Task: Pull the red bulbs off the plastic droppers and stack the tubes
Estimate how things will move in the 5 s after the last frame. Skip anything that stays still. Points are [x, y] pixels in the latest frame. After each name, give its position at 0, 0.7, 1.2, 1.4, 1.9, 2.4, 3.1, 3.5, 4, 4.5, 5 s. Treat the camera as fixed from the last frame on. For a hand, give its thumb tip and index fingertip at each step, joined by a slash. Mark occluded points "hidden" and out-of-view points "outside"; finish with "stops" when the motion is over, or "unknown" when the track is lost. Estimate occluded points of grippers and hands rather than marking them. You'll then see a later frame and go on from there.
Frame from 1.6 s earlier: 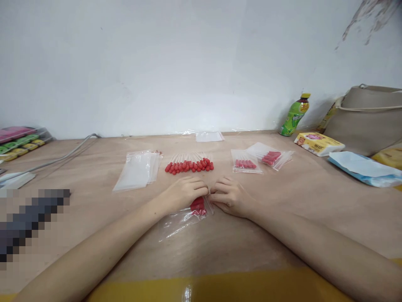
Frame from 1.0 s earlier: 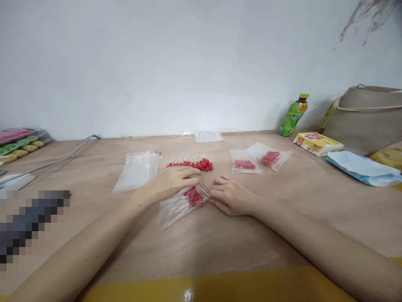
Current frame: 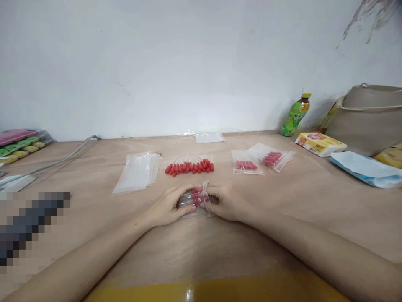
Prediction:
bunch of red-bulb droppers: [196, 200] [212, 197] [229, 181] [241, 157] [216, 160] [215, 164] stops
bunch of red-bulb droppers: hidden [195, 197] [195, 197] [195, 197] [195, 197] [195, 197] [195, 197] [195, 197] [195, 197] [199, 203] [209, 194]
right hand: [203, 204]/[198, 202] [221, 201]/[215, 199] [238, 184]/[231, 178] [246, 156]/[245, 154] [214, 162]/[215, 164] [214, 166]/[214, 163] [210, 170]/[212, 161] [209, 198]/[206, 193] [204, 205]/[204, 197] [208, 202]/[203, 200] [214, 200]/[212, 191]

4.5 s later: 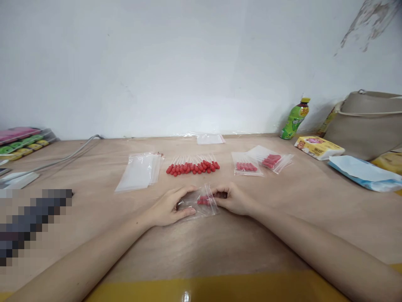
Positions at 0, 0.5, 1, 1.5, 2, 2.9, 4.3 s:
clear zip bag: [197, 204] [196, 204] [192, 202] [187, 206] [186, 207] hidden [126, 186]
bunch of red-bulb droppers: [199, 201] [209, 194] [232, 151] [198, 158] [198, 162] [198, 162] hidden
left hand: [195, 211]/[199, 190] [193, 211]/[198, 189] [185, 202]/[195, 188] [193, 216]/[204, 197] [194, 216]/[199, 190] unknown
right hand: [208, 202]/[203, 200] [213, 200]/[212, 191] [241, 143]/[242, 143] [197, 159]/[192, 158] [206, 200]/[200, 194] [214, 187]/[211, 187] [235, 171]/[240, 169]

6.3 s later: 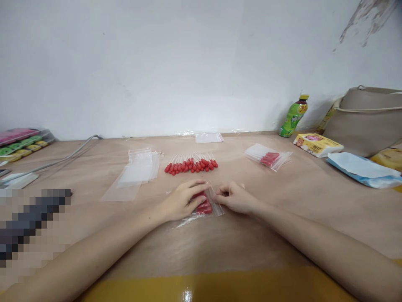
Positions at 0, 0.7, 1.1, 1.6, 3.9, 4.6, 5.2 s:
clear zip bag: [198, 209] [194, 210] [193, 210] [192, 210] [195, 201] stops
bunch of red-bulb droppers: hidden hidden hidden hidden [196, 196] [202, 191] [230, 174]
left hand: [204, 198]/[213, 188] [209, 190]/[211, 194] [208, 190]/[208, 194] [211, 194]/[213, 196] [189, 213]/[193, 190] [189, 208]/[194, 192] [188, 208]/[192, 192]

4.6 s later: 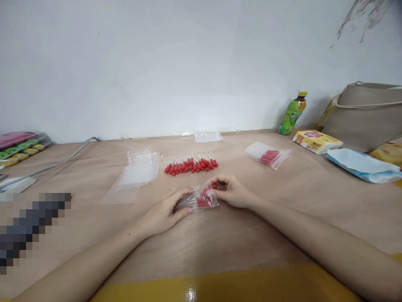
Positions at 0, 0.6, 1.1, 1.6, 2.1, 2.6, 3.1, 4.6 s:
bunch of red-bulb droppers: [203, 191] [231, 173] [225, 155] [216, 162] stops
bunch of red-bulb droppers: hidden [198, 203] [198, 203] [198, 203] [198, 203] [198, 203] [198, 205] [225, 146]
left hand: [191, 208]/[195, 192] [189, 208]/[193, 192] [189, 209]/[193, 193] [189, 209]/[193, 193] [189, 209]/[194, 192] [189, 209]/[194, 192] [190, 214]/[195, 193] [191, 228]/[203, 201]
right hand: [207, 194]/[206, 188] [237, 167]/[236, 164] [230, 158]/[227, 152] [220, 164]/[214, 162] [219, 167]/[214, 161] [220, 168]/[219, 165] [207, 214]/[204, 206] [229, 150]/[228, 146]

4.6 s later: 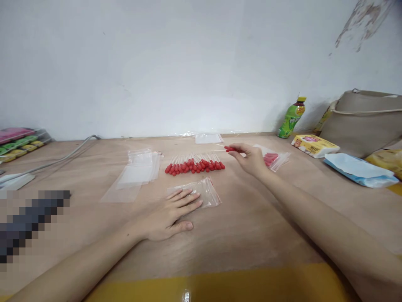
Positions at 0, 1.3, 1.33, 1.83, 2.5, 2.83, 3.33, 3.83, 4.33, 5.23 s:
clear zip bag: [197, 195] [195, 199] [196, 199] [195, 197] [133, 173] [124, 182] stops
clear zip bag: [274, 158] [274, 158] [274, 158] [261, 155] [247, 147] [193, 203] [198, 210] [197, 211] stops
bunch of red-bulb droppers: [225, 148] [213, 160] [213, 160] [213, 160] hidden hidden hidden hidden hidden hidden
left hand: [191, 228]/[203, 202] [186, 201]/[192, 197] [185, 198]/[189, 194] [183, 196]/[178, 196] [127, 176]/[130, 174] [155, 173]/[156, 169] [195, 202]/[202, 196] [204, 197]/[213, 198] [206, 197]/[213, 199] [207, 197]/[209, 202]
right hand: [230, 152]/[228, 148] [219, 203]/[217, 203] [220, 200]/[218, 200] [264, 160]/[265, 158] [258, 156]/[253, 152] [204, 210]/[196, 209] [218, 193]/[223, 201] [218, 202]/[219, 203] [218, 205]/[220, 209] [217, 205]/[219, 208]

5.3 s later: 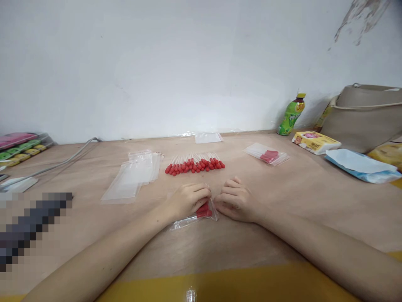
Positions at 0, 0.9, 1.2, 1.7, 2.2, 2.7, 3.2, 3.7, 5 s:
clear zip bag: [195, 213] [195, 214] [195, 214] [191, 206] [197, 202] [197, 197] stops
bunch of red-bulb droppers: hidden hidden hidden hidden hidden hidden [199, 197] [213, 186] [213, 161]
left hand: [207, 196]/[208, 202] [210, 202]/[210, 202] [209, 202]/[203, 205] [198, 188]/[203, 188] [193, 214]/[200, 191] [197, 210]/[202, 187] [198, 209]/[201, 189] stops
right hand: [217, 203]/[219, 204] [218, 202]/[219, 207] [217, 200]/[221, 206] [216, 197]/[211, 194] [214, 205]/[209, 197] [208, 203]/[204, 185] [207, 203]/[203, 194] [223, 183]/[220, 178] [222, 170]/[220, 171]

